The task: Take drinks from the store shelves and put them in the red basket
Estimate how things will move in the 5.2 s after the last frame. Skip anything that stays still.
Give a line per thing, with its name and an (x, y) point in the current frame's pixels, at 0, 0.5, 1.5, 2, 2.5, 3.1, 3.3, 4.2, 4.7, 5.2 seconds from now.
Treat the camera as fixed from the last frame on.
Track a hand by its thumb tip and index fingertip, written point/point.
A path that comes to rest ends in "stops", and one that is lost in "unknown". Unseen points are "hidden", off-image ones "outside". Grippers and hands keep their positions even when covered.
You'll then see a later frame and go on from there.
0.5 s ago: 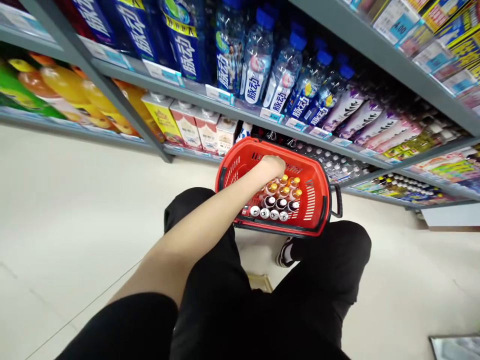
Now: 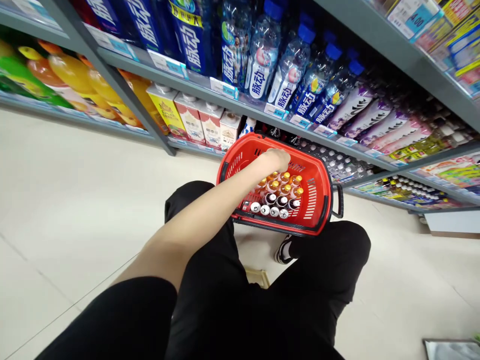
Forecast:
large coconut drink carton with white cap: hidden (346, 181) (329, 185) (348, 183) (341, 186) (364, 202) (331, 197) (318, 186) (307, 184) (254, 181)
left hand: (284, 166)/(283, 163) (340, 207)/(345, 183) (317, 204)/(309, 180) (330, 201)/(319, 181) (330, 198)/(315, 193) unknown

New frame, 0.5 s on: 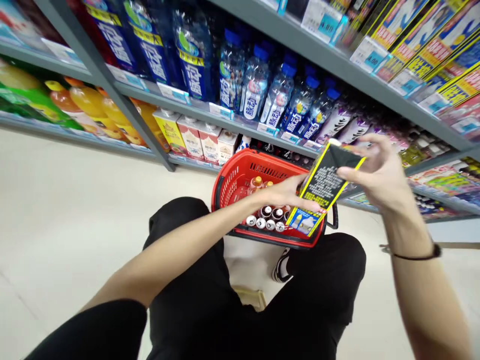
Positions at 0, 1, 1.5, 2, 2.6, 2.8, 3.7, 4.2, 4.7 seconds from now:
large coconut drink carton with white cap: (324, 187) (317, 193) (334, 190) (329, 194) (344, 206) (318, 204) (306, 195) (296, 193) (248, 193)
left hand: (323, 212)/(330, 190) (308, 213)/(300, 189) (318, 208)/(309, 191) (318, 206)/(306, 202) unknown
right hand: (341, 174)/(363, 139) (342, 182)/(319, 172) (376, 179)/(339, 162) (328, 169)/(330, 161) (363, 222)/(322, 182) (361, 209)/(321, 178) (308, 204)/(343, 183) (282, 208)/(299, 177) (295, 203)/(299, 184)

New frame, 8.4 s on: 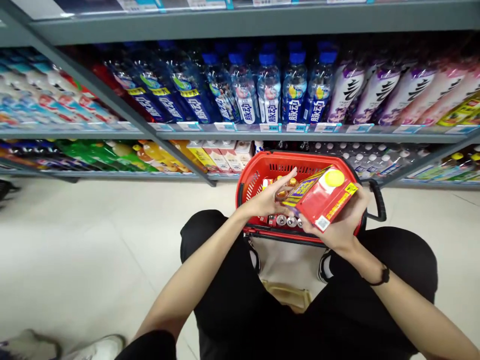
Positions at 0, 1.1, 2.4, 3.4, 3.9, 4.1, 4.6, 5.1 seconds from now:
large coconut drink carton with yellow cap: (319, 194) (309, 189) (331, 190) (295, 197) (296, 193) (299, 196) (274, 199) (259, 202)
left hand: (295, 217)/(300, 169) (295, 193)/(294, 191) (322, 238)/(331, 232) (267, 174)/(276, 184) (271, 189)/(274, 185) (271, 212)/(273, 179) (259, 205)/(258, 194) (256, 206)/(248, 202)
right hand: (299, 219)/(347, 185) (320, 176)/(322, 181) unknown

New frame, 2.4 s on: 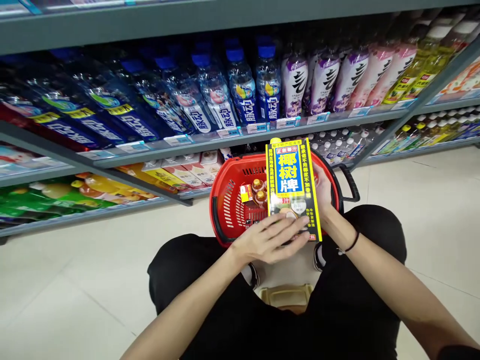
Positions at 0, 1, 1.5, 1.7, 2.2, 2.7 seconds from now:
large coconut drink carton with yellow cap: (293, 190) (271, 199) (267, 196) (265, 201) (252, 206) (242, 211)
left hand: (299, 239)/(305, 232) (233, 184)/(247, 191) (239, 200)/(244, 193) (243, 225)/(241, 187) (236, 216)/(234, 205) (232, 219)/(223, 216)

